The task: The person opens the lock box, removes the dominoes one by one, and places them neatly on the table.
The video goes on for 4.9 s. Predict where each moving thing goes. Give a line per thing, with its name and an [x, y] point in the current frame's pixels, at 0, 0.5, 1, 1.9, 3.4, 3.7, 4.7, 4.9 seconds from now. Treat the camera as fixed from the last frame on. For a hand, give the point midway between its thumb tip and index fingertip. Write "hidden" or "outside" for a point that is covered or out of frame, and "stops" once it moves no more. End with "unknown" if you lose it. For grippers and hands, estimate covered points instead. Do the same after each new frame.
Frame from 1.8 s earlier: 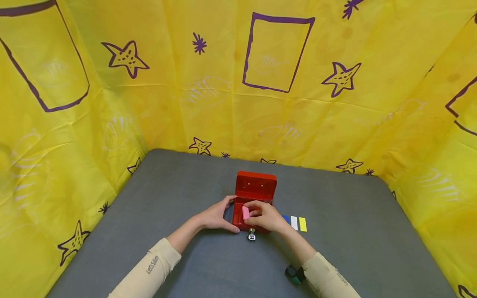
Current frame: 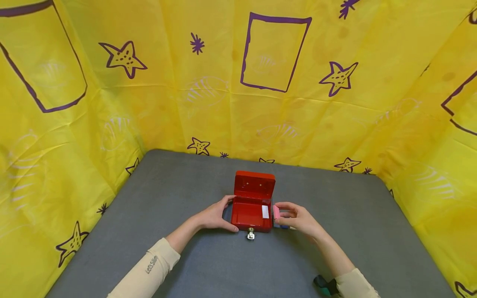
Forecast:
pink domino: [277, 213] [293, 216] [304, 219] [310, 223] stops
right hand: [274, 214] [291, 218] [301, 220] [307, 225] [307, 225] [308, 223] [302, 213] [299, 212]

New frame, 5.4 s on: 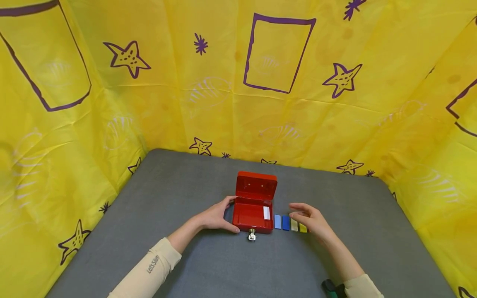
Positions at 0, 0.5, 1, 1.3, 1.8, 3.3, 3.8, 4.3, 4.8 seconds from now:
white domino: [267, 213] [267, 213] [267, 213] [267, 213] [267, 213] hidden hidden hidden [243, 212]
right hand: [289, 212] [277, 210] [267, 210] [262, 211] [257, 211] [243, 216] [239, 217] stops

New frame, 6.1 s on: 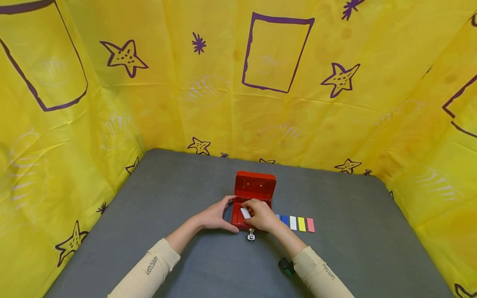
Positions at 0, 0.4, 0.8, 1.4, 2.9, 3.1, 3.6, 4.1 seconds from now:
white domino: [245, 213] [246, 213] [246, 211] [248, 209] [291, 211] [298, 213] [315, 218] hidden
right hand: [240, 215] [241, 214] [242, 213] [245, 210] [290, 211] [297, 214] [313, 219] unknown

